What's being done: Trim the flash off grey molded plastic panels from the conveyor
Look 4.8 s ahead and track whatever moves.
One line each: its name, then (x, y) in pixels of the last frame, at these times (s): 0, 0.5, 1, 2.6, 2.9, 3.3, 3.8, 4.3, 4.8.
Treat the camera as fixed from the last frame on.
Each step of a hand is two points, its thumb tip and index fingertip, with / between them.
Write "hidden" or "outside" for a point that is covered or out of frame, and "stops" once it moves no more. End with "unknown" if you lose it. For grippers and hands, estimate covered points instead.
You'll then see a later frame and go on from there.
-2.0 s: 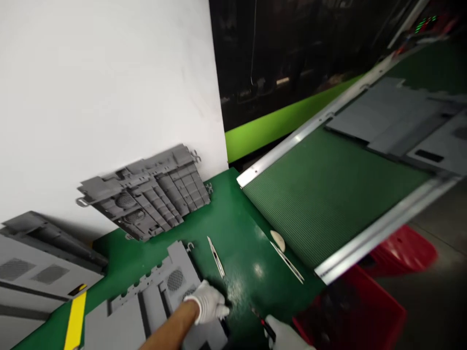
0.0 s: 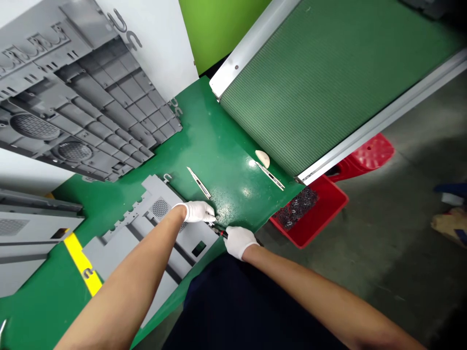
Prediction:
grey molded plastic panel: (148, 251) (146, 251) hidden (164, 257) (166, 255) (165, 253) (164, 262) (163, 267) (165, 274)
red and black side cutters: (220, 231) (220, 233) (219, 232) (231, 217) (195, 202) (187, 198) (188, 202) (191, 204) (192, 203)
right hand: (224, 239)/(228, 238) (225, 240)/(227, 239) (224, 239)/(227, 238) (227, 220)/(233, 227) (189, 208)/(204, 211) (179, 202)/(196, 206) (182, 205)/(198, 210) (184, 206)/(200, 211) (185, 209)/(202, 212)

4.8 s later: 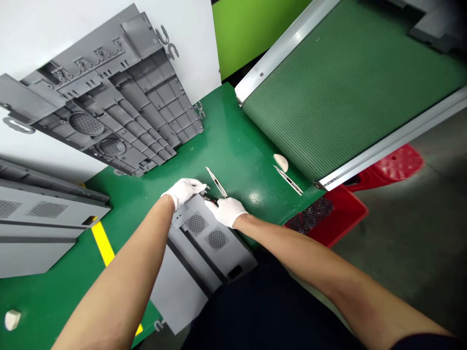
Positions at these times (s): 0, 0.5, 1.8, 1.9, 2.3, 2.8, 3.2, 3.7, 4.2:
grey molded plastic panel: (190, 262) (192, 251) (163, 261) (162, 262) (166, 263) (174, 259) (173, 262) stops
red and black side cutters: (212, 199) (264, 220) (240, 232) (239, 236) (245, 241) (238, 242) (237, 241) (236, 238) (234, 234)
left hand: (210, 187)/(206, 191) (239, 183)/(235, 184) unknown
right hand: (206, 204)/(219, 209) (264, 221)/(263, 239) (239, 235)/(249, 247) (238, 240)/(248, 248) (243, 245)/(253, 249) (235, 246)/(243, 249) (233, 245)/(243, 249) (232, 243)/(244, 245) (231, 238)/(241, 242)

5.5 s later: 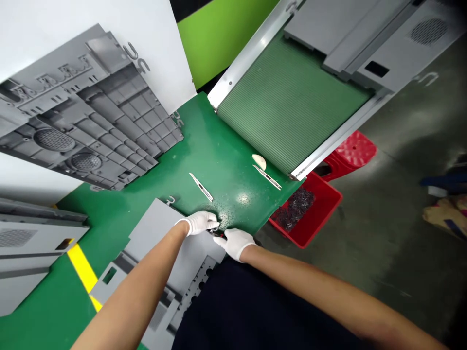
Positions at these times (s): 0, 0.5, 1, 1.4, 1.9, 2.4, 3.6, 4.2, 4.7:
grey molded plastic panel: (157, 277) (156, 280) (154, 258) (170, 256) (162, 268) (157, 266) (159, 264) stops
red and black side cutters: (220, 233) (221, 233) (233, 228) (234, 225) (205, 215) (179, 212) stops
left hand: (222, 226)/(213, 229) (223, 225)/(215, 227) (255, 198)/(255, 195) (185, 185)/(177, 192) (182, 196)/(172, 204) (176, 195)/(172, 203) (173, 196)/(170, 202) stops
right hand: (215, 237)/(226, 241) (214, 238)/(228, 240) (234, 227)/(239, 242) (234, 226)/(239, 239) (199, 212)/(209, 224) (172, 208)/(186, 218) (168, 210)/(183, 217) stops

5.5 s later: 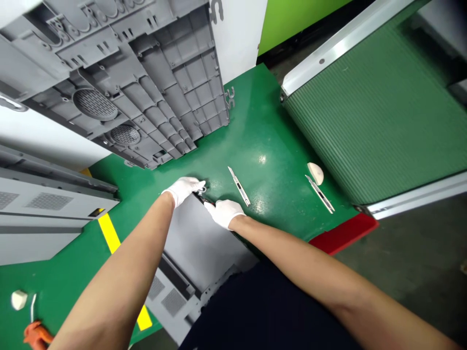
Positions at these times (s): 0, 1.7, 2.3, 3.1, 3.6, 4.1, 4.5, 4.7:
grey molded plastic panel: (190, 265) outside outside outside outside outside outside outside
red and black side cutters: (208, 200) (287, 202) stops
slim utility knife: (239, 187) (236, 179) outside hidden hidden outside outside outside
left hand: (208, 183)/(202, 189) outside outside outside outside outside outside outside
right hand: (207, 202)/(218, 212) (241, 194)/(241, 191) outside unknown

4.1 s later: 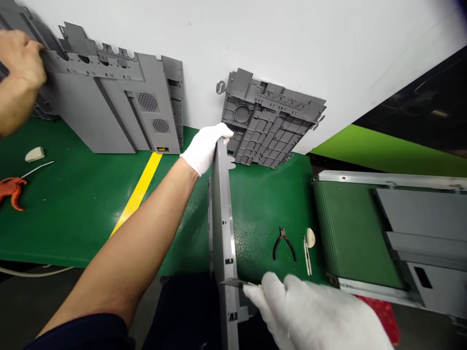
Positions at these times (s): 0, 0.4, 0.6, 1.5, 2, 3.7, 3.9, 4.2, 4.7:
slim utility knife: (243, 285) (244, 301) (255, 273) (225, 148) (228, 149) (313, 263) (357, 254) (392, 246) (279, 213)
left hand: (231, 134)/(221, 142) (232, 133)/(222, 141) (235, 132)/(223, 142) (228, 123)/(222, 145) (231, 125)/(225, 145) unknown
right hand: (253, 292)/(280, 311) (260, 299)/(287, 315) (241, 304)/(270, 305) (229, 147)/(247, 159) (230, 151)/(249, 163) (306, 256)/(300, 269) (352, 256)/(336, 267) (390, 260)/(399, 306) (284, 222)/(278, 251)

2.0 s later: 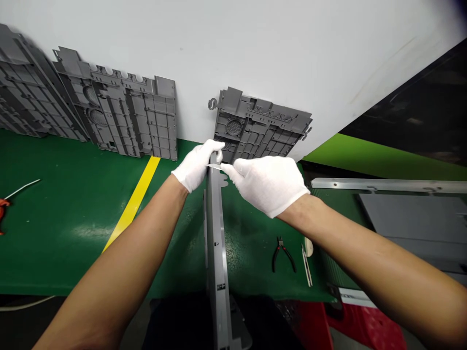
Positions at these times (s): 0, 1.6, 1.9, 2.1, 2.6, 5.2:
grey molded plastic panel: (217, 258) hidden hidden hidden hidden (201, 250)
slim utility knife: (221, 167) (313, 277) (355, 266) (386, 261) (274, 232) hidden
right hand: (223, 169)/(243, 179) (306, 270)/(301, 284) (350, 269)/(336, 281) (385, 276)/(400, 326) (280, 241)/(275, 272) unknown

